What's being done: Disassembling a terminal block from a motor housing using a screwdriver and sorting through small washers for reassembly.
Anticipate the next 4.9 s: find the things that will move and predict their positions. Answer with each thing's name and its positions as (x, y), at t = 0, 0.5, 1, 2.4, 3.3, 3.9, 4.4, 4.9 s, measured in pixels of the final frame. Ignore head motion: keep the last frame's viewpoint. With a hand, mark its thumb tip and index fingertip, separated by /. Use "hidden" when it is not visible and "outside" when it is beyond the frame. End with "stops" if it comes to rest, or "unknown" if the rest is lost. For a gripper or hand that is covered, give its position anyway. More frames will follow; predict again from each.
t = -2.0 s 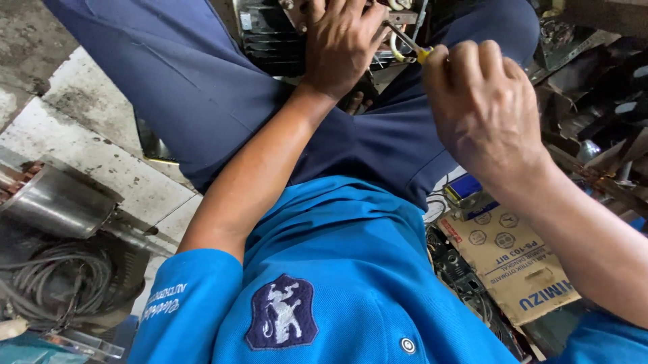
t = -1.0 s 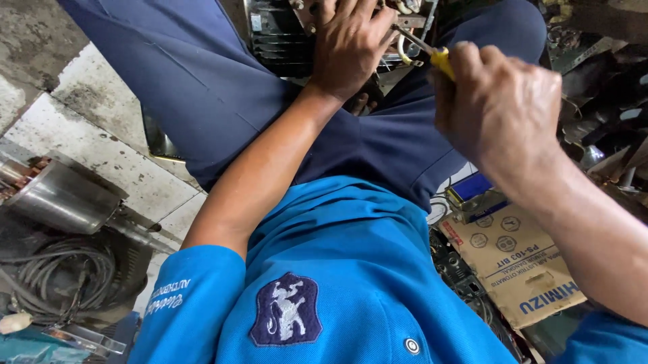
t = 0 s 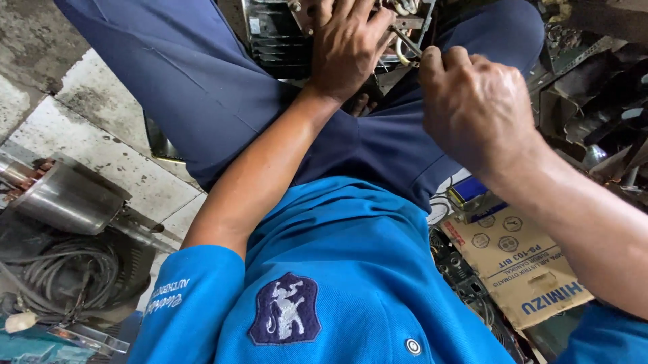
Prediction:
yellow-handled screwdriver: (421, 55) (518, 25) (396, 21) (453, 74) (423, 47) (458, 41) (455, 45) (455, 55)
left hand: (394, 26)/(389, 13) (367, 27)/(377, 28) (318, 30)/outside (390, 23)/(395, 4) (396, 26)/(398, 16) (403, 23)/(404, 11) (407, 23)/(415, 1) (405, 25)/(407, 16)
right hand: (440, 67)/(447, 78) (486, 30)/(501, 8) (389, 21)/(400, 19) (452, 81)/(462, 63) (434, 61)/(442, 61) (450, 54)/(460, 27) (438, 54)/(486, 15) (455, 70)/(454, 52)

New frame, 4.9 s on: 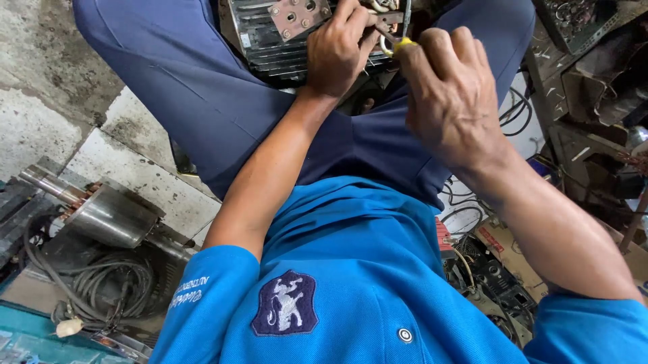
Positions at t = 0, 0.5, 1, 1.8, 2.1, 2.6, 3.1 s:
yellow-handled screwdriver: (405, 44) (412, 44) (406, 42) (419, 47) (410, 40) stops
left hand: (375, 29)/(373, 21) (377, 30)/(376, 16) (375, 28)/(383, 11) (373, 26)/(379, 13) (374, 22)/(380, 12) (369, 24)/(372, 16) (373, 25)/(369, 17)
right hand: (409, 58)/(403, 42) (411, 58)/(427, 26) (404, 54)/(421, 34) (408, 77)/(414, 45) (408, 68)/(420, 36) (395, 64)/(402, 51) (410, 62)/(408, 47)

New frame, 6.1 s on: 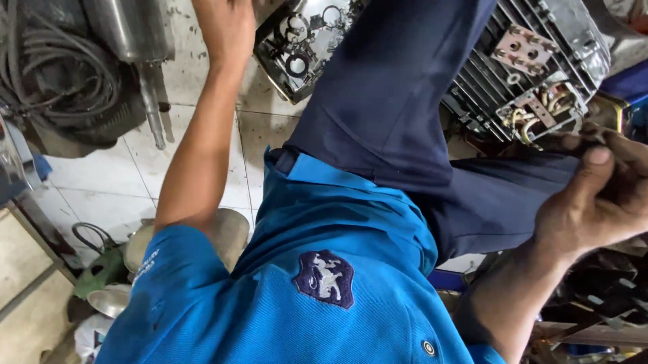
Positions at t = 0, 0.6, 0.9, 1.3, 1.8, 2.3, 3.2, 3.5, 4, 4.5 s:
rectangular metal parts tin: (309, 42) (309, 42) (310, 50) (290, 38) (279, 42) (294, 33) (285, 36) (300, 34) (271, 35) (388, 87)
left hand: outside (315, 63)/(307, 36) (291, 61)/(297, 26) (267, 41)/(270, 10) (245, 33)/(251, 25) (266, 51)/(270, 58) (263, 46)/(244, 21) (262, 54)/(266, 65) (176, 17)/(172, 17) (280, 50)/(268, 75)
right hand: (604, 147)/(615, 140) (587, 141)/(601, 131) (544, 145)/(544, 145) (486, 150)/(489, 143) (422, 169)/(418, 156) (433, 177)/(417, 160) (384, 161)/(377, 149) (365, 168)/(354, 158) (390, 157)/(382, 147) (388, 133)/(389, 129)

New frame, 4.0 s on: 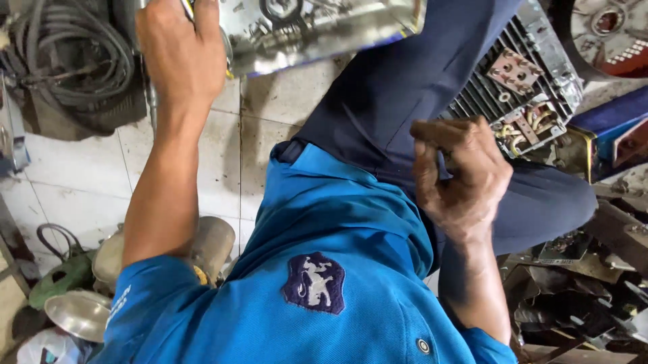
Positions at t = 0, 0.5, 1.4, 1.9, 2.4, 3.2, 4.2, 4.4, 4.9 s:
rectangular metal parts tin: (304, 15) (430, 62) (501, 40) outside outside outside stops
small metal screw: hidden hidden hidden hidden hidden hidden (590, 86) (593, 94) (582, 98)
small metal screw: hidden hidden hidden (574, 119) (647, 129) (576, 105) (577, 107) (587, 105) (578, 103)
left hand: outside (329, 18)/(307, 49) (403, 22)/(361, 37) outside outside/(205, 18) (416, 6)/outside (575, 96)/(595, 78) (573, 102)/(603, 85) (562, 112)/(581, 93)
right hand: (422, 140)/(417, 129) (426, 112)/(431, 106) (343, 46)/(348, 55) (554, 142)/(576, 134) outside/(638, 142) (583, 113)/(574, 112) (591, 123)/(583, 94) (592, 120)/(603, 94) (579, 117)/(592, 96)

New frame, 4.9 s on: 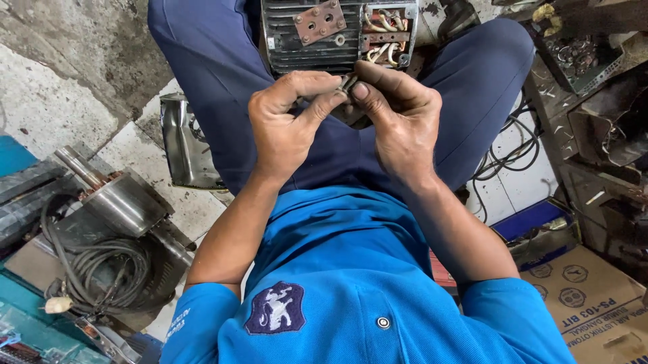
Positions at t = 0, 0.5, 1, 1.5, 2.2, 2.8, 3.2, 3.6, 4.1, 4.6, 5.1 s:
brown six-stud terminal block: (319, 21) (319, 21) (319, 21) (319, 21) (319, 21) (319, 21) (319, 21) (321, 41) (341, 49) (343, 55) (354, 48)
small metal screw: (350, 83) (349, 88) (351, 86) (351, 88) (363, 107) hidden hidden hidden hidden hidden hidden
left hand: (344, 99)/(335, 84) (339, 102)/(333, 89) (337, 97)/(337, 78) (339, 93)/(342, 81) (337, 94)/(338, 84) (349, 107)/(349, 101) (351, 107)/(353, 101) (318, 59)/(306, 25) (343, 90)/(332, 49) (350, 99)/(344, 59) (347, 95)/(345, 79)
right hand: (356, 93)/(359, 67) (355, 95)/(355, 69) (354, 92)/(356, 69) (354, 93)/(357, 74) (369, 111)/(375, 101) (353, 106)/(355, 93) (356, 100)/(350, 91) (371, 91)/(366, 72) (349, 81)/(349, 70) (354, 84)/(348, 65) (365, 94)/(356, 72)

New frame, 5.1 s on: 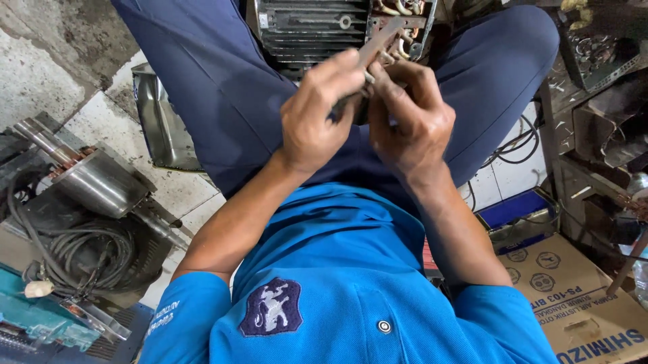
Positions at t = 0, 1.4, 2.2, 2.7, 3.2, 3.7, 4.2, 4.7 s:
brown six-stud terminal block: (377, 51) (407, 80) (431, 30) (422, 33) (419, 30) (416, 33) (429, 25) (431, 26)
left hand: (357, 89)/(357, 74) (366, 122)/(364, 136) (366, 72)/(368, 99) (363, 78)/(364, 105) (362, 80)/(362, 102) (363, 86)/(357, 103) (371, 71)/(364, 94) (370, 71)/(367, 95)
right hand: (378, 89)/(371, 66) (385, 127)/(369, 109) (397, 93)/(387, 60) (393, 89)/(386, 57) (389, 90)/(383, 56) (388, 88)/(383, 57) (391, 87)/(385, 51) (397, 84)/(388, 52)

